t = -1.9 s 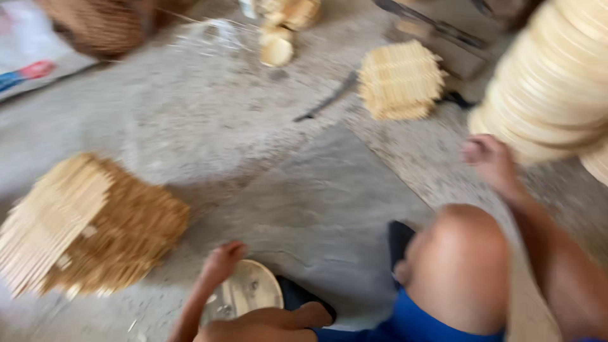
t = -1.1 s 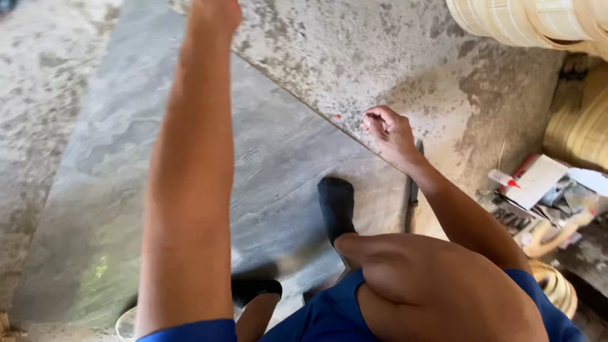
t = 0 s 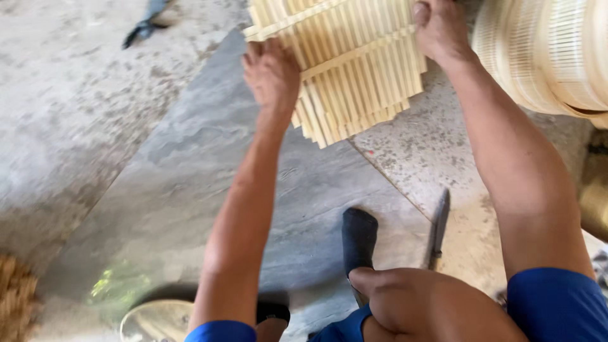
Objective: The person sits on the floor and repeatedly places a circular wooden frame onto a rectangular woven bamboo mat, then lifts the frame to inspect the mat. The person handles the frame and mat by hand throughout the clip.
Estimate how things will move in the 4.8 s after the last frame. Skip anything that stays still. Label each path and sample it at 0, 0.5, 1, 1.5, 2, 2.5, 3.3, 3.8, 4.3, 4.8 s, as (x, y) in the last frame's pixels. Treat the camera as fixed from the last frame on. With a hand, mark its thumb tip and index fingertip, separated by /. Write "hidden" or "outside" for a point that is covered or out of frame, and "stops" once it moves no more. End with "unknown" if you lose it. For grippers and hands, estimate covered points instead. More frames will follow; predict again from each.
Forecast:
woven bamboo slat mat: (337, 43) (331, 106) (216, 236) (281, 106) (281, 106) (281, 106) (281, 106) (281, 106) (281, 106) (221, 198)
round wooden frame disc: (161, 326) (161, 326) (161, 326) (161, 326) (170, 312) (216, 223) (234, 189) (249, 159) (219, 152) (229, 186)
short stack of bamboo mats: (342, 66) outside stops
left hand: (288, 49)/(279, 50) (235, 149)/(225, 135) (160, 304)/(173, 294) (181, 318)/(191, 309) outside (212, 296)/(214, 286) (226, 255)/(227, 247) (281, 209)/(277, 202) (200, 228)/(201, 226) (200, 232)/(199, 229)
right hand: (427, 4)/(426, 0) (411, 72)/(405, 74) (278, 163)/(267, 178) (301, 148)/(297, 152) (321, 137)/(316, 140) (302, 128)/(297, 131) (289, 134)/(288, 137) (260, 101)/(257, 103) (254, 94)/(258, 94) (248, 128)/(247, 130)

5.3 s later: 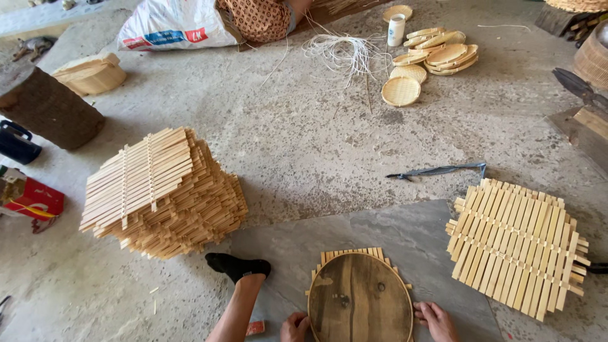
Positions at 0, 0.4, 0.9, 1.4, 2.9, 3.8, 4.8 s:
left hand: (311, 310)/(308, 309) (313, 325)/(310, 333) (320, 328)/(319, 325) (317, 322)/(318, 319) (317, 320)/(316, 319) (307, 326)/(305, 326) (299, 327)/(297, 327)
right hand: (420, 296)/(412, 297) (432, 318)/(426, 319) (452, 324)/(446, 326) (455, 320)/(449, 322) (450, 315)/(443, 316) (432, 323)/(423, 325) (429, 326)/(422, 328)

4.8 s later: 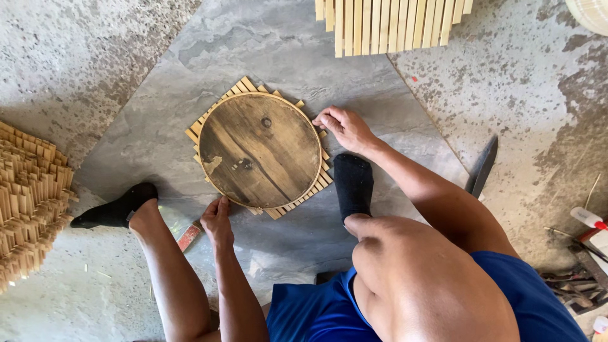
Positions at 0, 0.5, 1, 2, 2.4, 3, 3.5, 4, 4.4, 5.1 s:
round wooden frame disc: (259, 150) (259, 150) (259, 150) (259, 150) (254, 141) (255, 139) (249, 138) stops
left hand: (224, 198)/(224, 195) (222, 200)/(222, 198) (222, 199)/(223, 197) (256, 168)/(231, 150) (293, 147)/(252, 117) (294, 146)/(251, 119) (283, 144)/(240, 122) (203, 207)/(205, 202) (208, 197)/(210, 194) (209, 195)/(212, 192)
right hand: (322, 116)/(319, 119) (321, 115)/(317, 120) (322, 115)/(318, 121) (324, 130)/(323, 125) (323, 151)/(330, 141) (322, 146)/(329, 139) (344, 112)/(339, 106) (315, 99)/(313, 95) (308, 99)/(309, 93) (312, 103)/(312, 97)

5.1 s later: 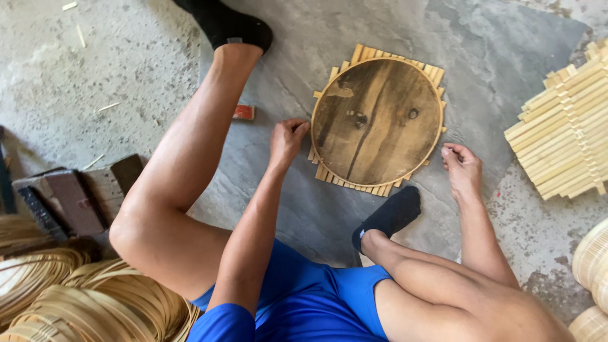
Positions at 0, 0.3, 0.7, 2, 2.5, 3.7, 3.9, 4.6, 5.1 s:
small blue marking pen: hidden hidden hidden (502, 129) hidden hidden (441, 49) (462, 127) (440, 172)
left hand: (307, 124)/(305, 122) (310, 124)/(309, 123) (315, 122)/(310, 120) (387, 150)/(393, 93) (388, 125)/(396, 90) (398, 141)/(404, 88) (400, 149)/(406, 89) (391, 150)/(400, 89) (395, 152)/(401, 92)
right hand: (443, 150)/(444, 146) (454, 149)/(453, 144) (447, 148)/(446, 144) (505, 132)/(505, 127) (333, 76)/(333, 71) (404, 42)/(401, 39) (442, 49)/(442, 46) (463, 130)/(467, 127) (445, 174)/(447, 170)

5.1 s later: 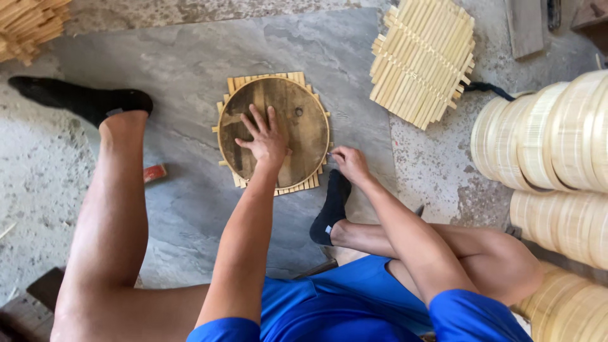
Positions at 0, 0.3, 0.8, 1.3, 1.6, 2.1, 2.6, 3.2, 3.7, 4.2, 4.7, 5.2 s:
woven bamboo slat mat: (273, 133) (273, 133) (273, 133) (273, 133) (273, 133) (273, 133) (273, 133) (273, 133) (273, 133) (273, 133) (273, 133) (279, 186)
round wooden frame disc: (274, 133) (274, 133) (274, 133) (274, 133) (274, 133) (274, 133) (274, 133) (274, 133) (271, 129) (289, 136) (241, 35) (241, 35)
small blue marking pen: (331, 154) (311, 159) (275, 168) (232, 178) (224, 175) (234, 180) (285, 186) (321, 155) (334, 166) (346, 176) (331, 153) (331, 175)
left hand: (291, 154)/(270, 106) (274, 136)/(265, 106) (274, 127)/(265, 98) (273, 126)/(263, 97) (272, 130)/(264, 100) (272, 131)/(263, 102) (282, 146)/(263, 99) (284, 151)/(263, 99) (244, 130)/(217, 108) (228, 129)/(230, 133) (213, 118)/(209, 122) (222, 193)/(226, 193)
right hand: (334, 153)/(334, 150) (279, 180)/(275, 175) (216, 173)/(216, 168) (231, 187)/(229, 182) (222, 183)/(218, 178) (233, 189)/(230, 183) (293, 195)/(291, 191) (331, 152)/(322, 156) (372, 121)/(367, 116) (349, 165)/(344, 169) (333, 146)/(329, 151) (335, 161)/(327, 169)

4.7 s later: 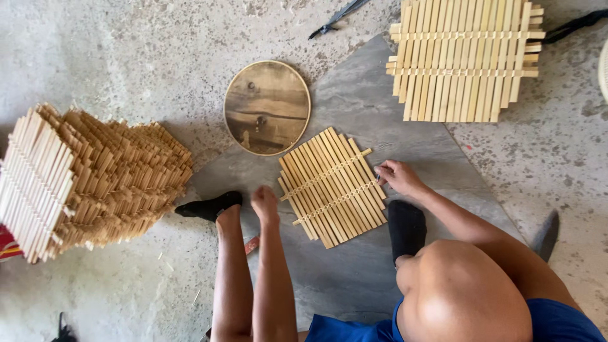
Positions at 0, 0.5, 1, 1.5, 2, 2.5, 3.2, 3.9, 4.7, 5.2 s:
woven bamboo slat mat: (333, 187) (319, 225) outside (17, 224) (59, 294) (115, 205) (141, 276) (139, 265) stops
woven bamboo slat mat: (464, 55) (464, 55) (464, 55) (464, 55) (464, 55) (464, 55) (464, 55) (464, 55) (383, 98) (309, 199)
small blue marking pen: (379, 176) (372, 204) (384, 233) (382, 223) (369, 199) (373, 203) (368, 202) hidden hidden hidden
left hand: (268, 184)/(269, 186) (273, 245)/(281, 242) (53, 264)/(60, 269) (45, 249)/(41, 250) (105, 315)/(100, 314) (117, 289)/(109, 284) (162, 292)/(166, 285) (246, 171)/(253, 175) (331, 154)/(337, 151) (269, 240)/(274, 246)
right hand: (376, 169)/(378, 173) (369, 191)/(367, 199) (362, 212)/(366, 217) (366, 207)/(372, 213) (360, 186)/(362, 190) (366, 193)/(368, 198) (355, 189)/(360, 192) (362, 204)/(360, 206) (378, 196)/(372, 199) (366, 174)/(363, 171)

